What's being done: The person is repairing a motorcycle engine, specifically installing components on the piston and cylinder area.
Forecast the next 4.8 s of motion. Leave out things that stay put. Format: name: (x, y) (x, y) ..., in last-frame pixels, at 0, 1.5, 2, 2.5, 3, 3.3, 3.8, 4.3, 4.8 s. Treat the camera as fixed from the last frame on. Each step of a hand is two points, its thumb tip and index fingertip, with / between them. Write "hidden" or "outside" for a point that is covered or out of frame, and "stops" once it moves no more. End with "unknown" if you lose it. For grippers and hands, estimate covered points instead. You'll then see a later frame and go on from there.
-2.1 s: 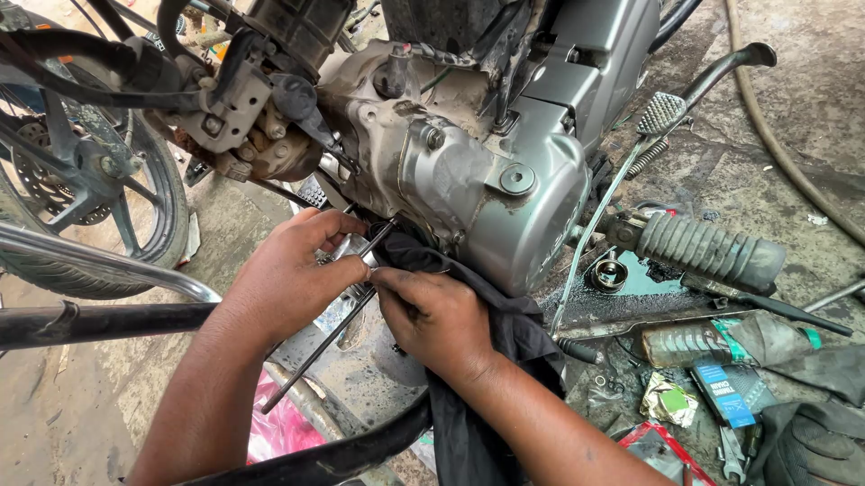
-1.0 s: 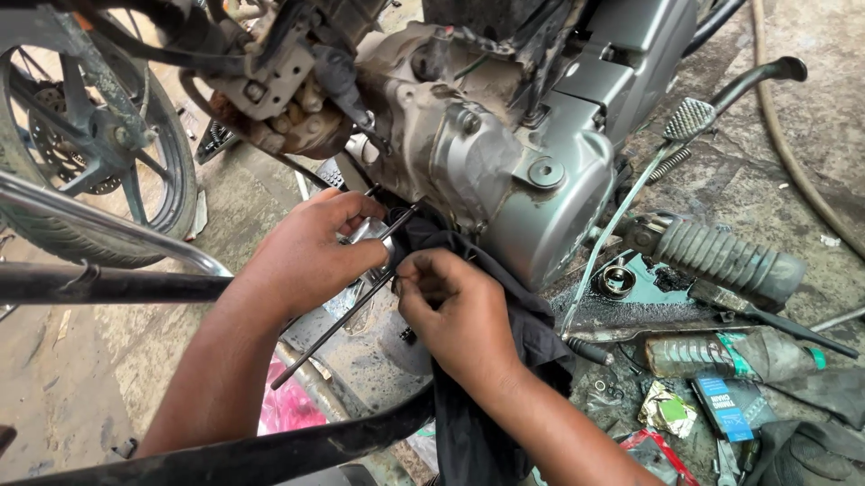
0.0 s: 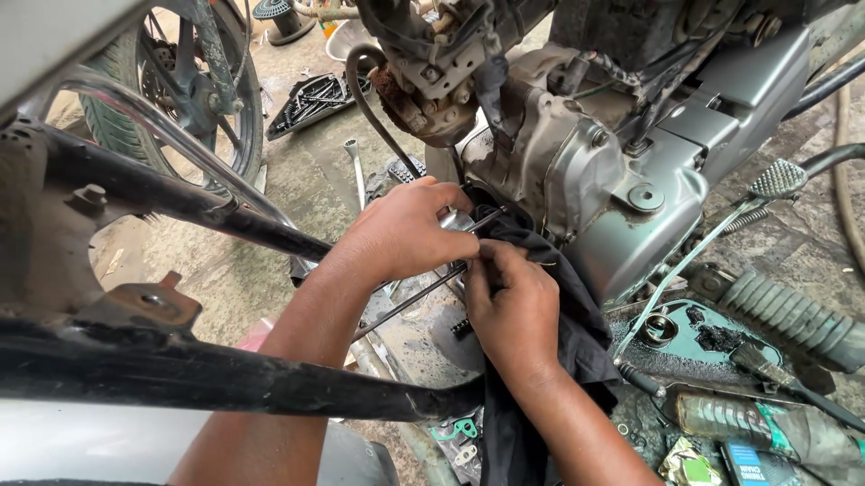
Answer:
left hand: (468, 248)/(464, 208) (466, 247)/(459, 212) (455, 266)/(465, 206) (458, 269)/(464, 210) (452, 275)/(461, 207) (451, 278)/(458, 208) (455, 271)/(459, 207) (461, 262)/(457, 205) (471, 264)/(466, 203)
right hand: (473, 262)/(478, 248) (474, 258)/(479, 247) (471, 254)/(477, 239) (475, 253)/(479, 242) (482, 263)/(478, 250) (488, 276)/(490, 252) (487, 300)/(489, 253) (501, 312)/(500, 261) (497, 320)/(497, 261)

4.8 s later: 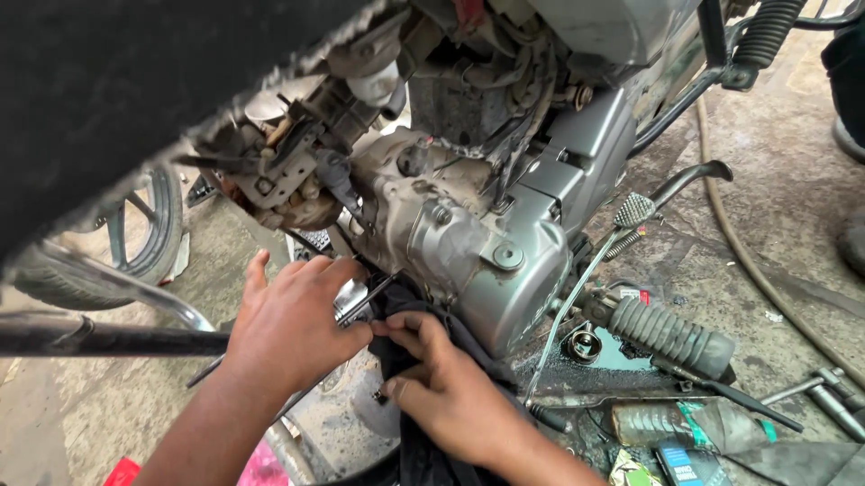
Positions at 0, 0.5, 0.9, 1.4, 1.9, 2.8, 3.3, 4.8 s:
left hand: (365, 335)/(359, 272) (363, 330)/(343, 268) (364, 329)/(351, 263) (367, 326)/(357, 270) (380, 328)/(355, 263) (371, 333)/(354, 277) (377, 329)/(354, 267) (345, 332)/(344, 268)
right hand: (394, 388)/(393, 326) (390, 404)/(383, 332) (395, 396)/(378, 379) (517, 411)/(460, 365) (388, 368)/(375, 326) (390, 361)/(374, 324) (390, 371)/(376, 326) unknown

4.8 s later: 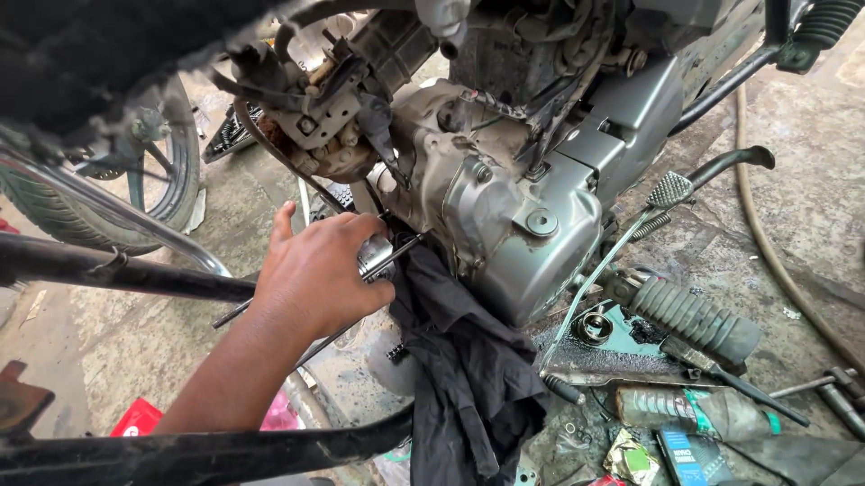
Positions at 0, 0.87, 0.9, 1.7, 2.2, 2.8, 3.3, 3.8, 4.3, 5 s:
orange-handled pliers: hidden (441, 359) (442, 359) (449, 348) (466, 335) (460, 331) (461, 333) (462, 332) (462, 352) (473, 354)
silver piston: (374, 257) (383, 262) (382, 262) (386, 256) (387, 256) (383, 260) (386, 262) (392, 262) stops
left hand: (381, 293)/(381, 229) (392, 298)/(391, 233) (391, 298)/(390, 233) (393, 290)/(389, 233) (391, 289)/(392, 229) (397, 286)/(395, 229) (395, 289)/(393, 237) (401, 295)/(398, 242) (408, 287)/(400, 236) (403, 291)/(398, 234)

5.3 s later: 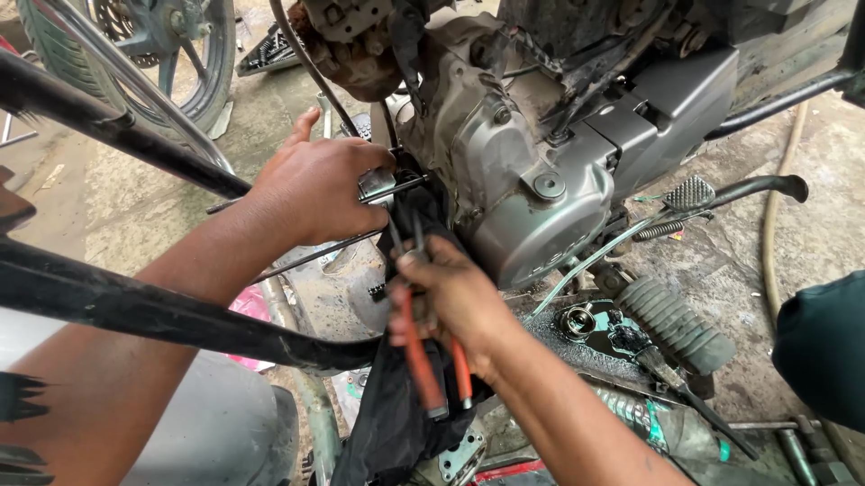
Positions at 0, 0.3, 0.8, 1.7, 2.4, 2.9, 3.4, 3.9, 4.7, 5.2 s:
orange-handled pliers: (423, 300) (424, 299) (428, 296) (437, 277) (418, 305) (411, 297) (423, 291) stops
right hand: (405, 257)/(400, 260) (406, 245)/(398, 257) (410, 234)/(402, 249) (411, 238)/(417, 244) (392, 242)/(395, 257) (399, 236)/(389, 251) (405, 235)/(392, 249) (395, 246)/(395, 258) (404, 234)/(390, 250) (397, 238)/(392, 256)

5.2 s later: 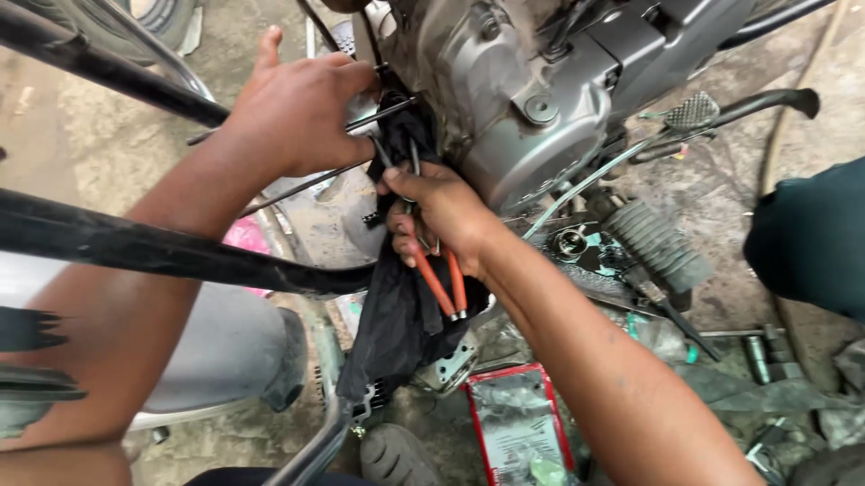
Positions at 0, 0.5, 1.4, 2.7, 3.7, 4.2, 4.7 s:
orange-handled pliers: (422, 227) (421, 227) (411, 232) (391, 249) (392, 234) (395, 234) (400, 229)
silver piston: (361, 115) (359, 100) (354, 105) (341, 120) (341, 110) stops
left hand: (364, 149)/(366, 85) (365, 129)/(365, 96) (366, 139)/(369, 95) (349, 158)/(355, 114) (349, 147)/(353, 103) stops
right hand: (390, 173)/(386, 191) (388, 173)/(385, 191) (385, 176)/(376, 197) (371, 204)/(363, 224) (368, 186)/(363, 210) (369, 186)/(362, 209) (375, 179)/(367, 201)

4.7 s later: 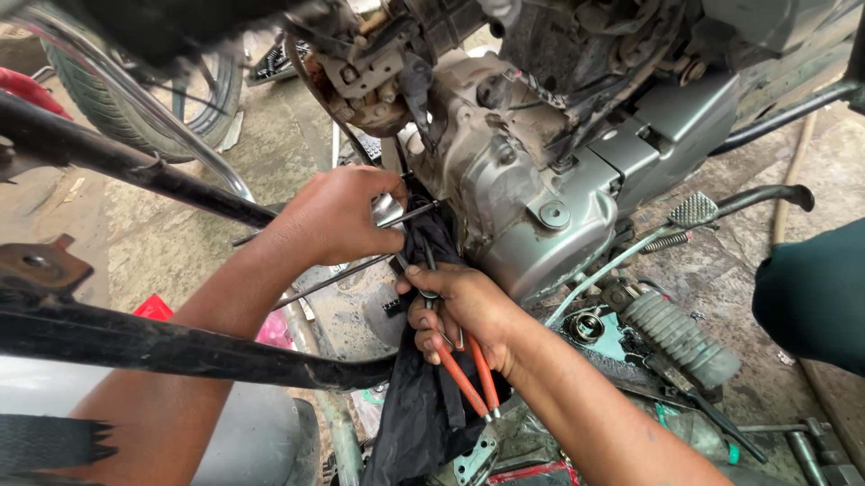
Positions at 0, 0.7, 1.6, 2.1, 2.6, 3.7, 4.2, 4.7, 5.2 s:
black cloth rag: (426, 398) (426, 398) (427, 382) (415, 401) (403, 421) stops
orange-handled pliers: (443, 321) (435, 321) (455, 346) hidden hidden (549, 420) stops
left hand: (394, 245)/(396, 204) (389, 244)/(394, 204) (390, 245)/(397, 203) (388, 243)/(393, 202) (401, 249)/(400, 206) (382, 234)/(385, 189) (386, 237)/(387, 189) (380, 233)/(389, 193) (382, 223)/(391, 193)
right hand: (415, 270)/(407, 290) (411, 268)/(403, 288) (430, 321)/(437, 308) unknown

